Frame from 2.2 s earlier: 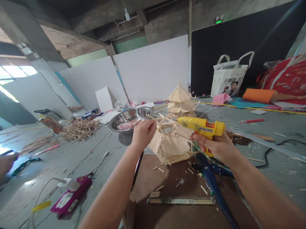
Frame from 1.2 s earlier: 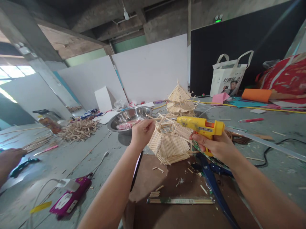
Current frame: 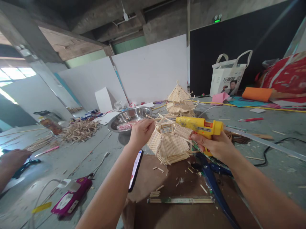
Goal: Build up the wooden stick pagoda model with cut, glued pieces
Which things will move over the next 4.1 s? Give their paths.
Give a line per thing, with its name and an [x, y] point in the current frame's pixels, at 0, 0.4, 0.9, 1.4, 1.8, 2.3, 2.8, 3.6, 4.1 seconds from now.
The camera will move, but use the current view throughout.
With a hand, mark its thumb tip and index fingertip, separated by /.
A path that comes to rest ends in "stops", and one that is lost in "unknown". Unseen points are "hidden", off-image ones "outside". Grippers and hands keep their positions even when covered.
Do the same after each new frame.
yellow hot glue gun: [200, 127] [200, 127] [200, 127] [200, 127] [200, 127] [203, 126] [201, 127] [194, 134] [196, 136]
left hand: [154, 123]/[156, 126] [154, 124]/[156, 126] [154, 123]/[156, 126] [154, 124]/[156, 126] [154, 125]/[156, 123] [151, 140]/[152, 142] [169, 170]/[172, 164] [151, 177]/[154, 174] [163, 192]/[163, 191]
right hand: [192, 137]/[192, 137] [192, 137]/[192, 138] [192, 136]/[192, 137] [192, 136]/[192, 137] [192, 137]/[192, 138] [194, 133]/[194, 134] [197, 126]/[196, 128] [191, 137]/[189, 139] [193, 139]/[191, 141]

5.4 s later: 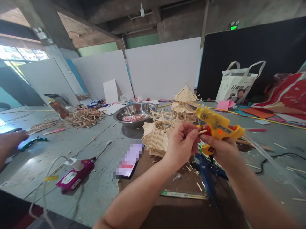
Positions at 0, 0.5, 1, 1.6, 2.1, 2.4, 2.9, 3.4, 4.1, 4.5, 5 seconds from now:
yellow hot glue gun: [218, 125] [206, 127] [206, 127] [207, 129] [206, 130] [206, 130] [206, 130] [207, 129] [209, 125] [199, 128] [200, 129]
short wooden stick piece: [202, 132] [191, 134] [190, 135] [172, 126] [172, 125] [173, 125] [173, 125] [173, 125] [169, 124] [165, 129] [164, 131]
left hand: [199, 131]/[197, 131] [190, 134]/[187, 136] [190, 138]/[189, 138] [170, 126]/[170, 130] [171, 126]/[171, 129] [171, 126]/[171, 129] [171, 126]/[171, 129] [171, 126]/[172, 129] [169, 125]/[169, 127] [166, 131]/[166, 133] [163, 132]/[164, 136]
right hand: [202, 136]/[204, 129] [194, 135]/[195, 133] [192, 133]/[195, 131] [198, 135]/[200, 139] [197, 138]/[200, 143] [196, 137]/[201, 143] [197, 138]/[201, 142] [197, 137]/[203, 141] [200, 128]/[200, 128] [195, 130]/[193, 129] [195, 129]/[193, 129]

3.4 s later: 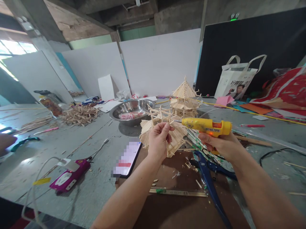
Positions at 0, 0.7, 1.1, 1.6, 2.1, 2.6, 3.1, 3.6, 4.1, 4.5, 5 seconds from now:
yellow hot glue gun: [207, 127] [209, 122] [199, 125] [200, 127] stops
short wooden stick piece: [172, 123] [168, 122] [164, 127] [162, 129] [159, 123] [155, 112] [159, 110] stops
left hand: [170, 124]/[170, 127] [167, 123]/[167, 125] [164, 129]/[165, 132] [161, 130]/[162, 134] [159, 124]/[159, 126] [152, 112]/[153, 113] [156, 111]/[157, 114] [156, 111]/[157, 113] [157, 111]/[157, 114] stops
right hand: [197, 135]/[203, 139] [200, 126]/[200, 125] [195, 127]/[192, 126] [194, 127]/[193, 126] [189, 131]/[191, 128] [192, 128]/[193, 127] stops

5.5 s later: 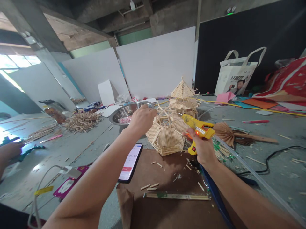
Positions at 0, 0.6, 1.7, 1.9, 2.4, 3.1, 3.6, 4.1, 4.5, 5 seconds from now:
left hand: [151, 116]/[152, 120] [150, 117]/[152, 120] [151, 116]/[152, 120] [150, 116]/[152, 120] [150, 116]/[152, 120] [150, 116]/[152, 120] [151, 116]/[152, 119] [155, 112]/[154, 109] [155, 140]/[152, 142] [156, 142]/[152, 136]
right hand: [189, 130]/[190, 128] [189, 130]/[190, 127] [189, 130]/[190, 128] [189, 130]/[190, 127] [189, 130]/[189, 128] [189, 130]/[189, 127] [189, 130]/[189, 128] [189, 130]/[190, 127] [189, 130]/[190, 127] [185, 135]/[185, 132]

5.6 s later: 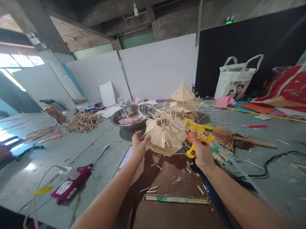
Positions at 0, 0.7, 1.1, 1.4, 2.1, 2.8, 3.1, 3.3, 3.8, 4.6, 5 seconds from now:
yellow hot glue gun: [197, 132] [201, 134] [204, 132] [203, 132] [202, 132] [201, 132] [199, 133] [195, 135] [193, 134] [197, 133] [197, 134]
short wooden stick piece: [154, 188] [154, 188] [154, 188] [154, 188] [154, 188] [161, 174] [164, 168] [174, 147] [181, 140] [163, 129] [163, 128]
left hand: [149, 135]/[142, 131] [147, 131]/[146, 130] [150, 156]/[152, 157] [158, 168]/[161, 169] [153, 170]/[157, 170] [154, 190]/[158, 189] [161, 172]/[164, 174] [173, 149]/[173, 153] [179, 145]/[179, 147] [164, 131]/[165, 134] [164, 131]/[166, 135]
right hand: [191, 134]/[191, 134] [194, 134]/[193, 135] [198, 132]/[196, 133] [195, 133]/[195, 134] [194, 134]/[193, 134] [192, 135]/[192, 136] [190, 135]/[190, 136] [184, 139]/[186, 136] [182, 140]/[184, 139] [186, 141]/[188, 141] [186, 144]/[192, 146]

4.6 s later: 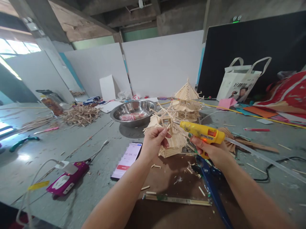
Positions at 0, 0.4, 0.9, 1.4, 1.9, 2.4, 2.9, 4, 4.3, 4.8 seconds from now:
yellow hot glue gun: [203, 134] [203, 134] [203, 135] [203, 135] [203, 134] [206, 132] [209, 132] stops
short wooden stick piece: [168, 127] [169, 126] [169, 127] [169, 127] [170, 127] [155, 115] [155, 111] [159, 112] stops
left hand: [169, 130]/[169, 133] [169, 130]/[170, 133] [169, 130]/[170, 134] [169, 131]/[170, 134] [169, 131]/[171, 134] [153, 118]/[154, 120] [152, 112]/[154, 115] unknown
right hand: [192, 141]/[193, 141] [192, 144]/[197, 147] [192, 144]/[196, 146] [192, 142]/[198, 147] [192, 141]/[198, 147] [193, 139]/[196, 141] [195, 138]/[199, 141] stops

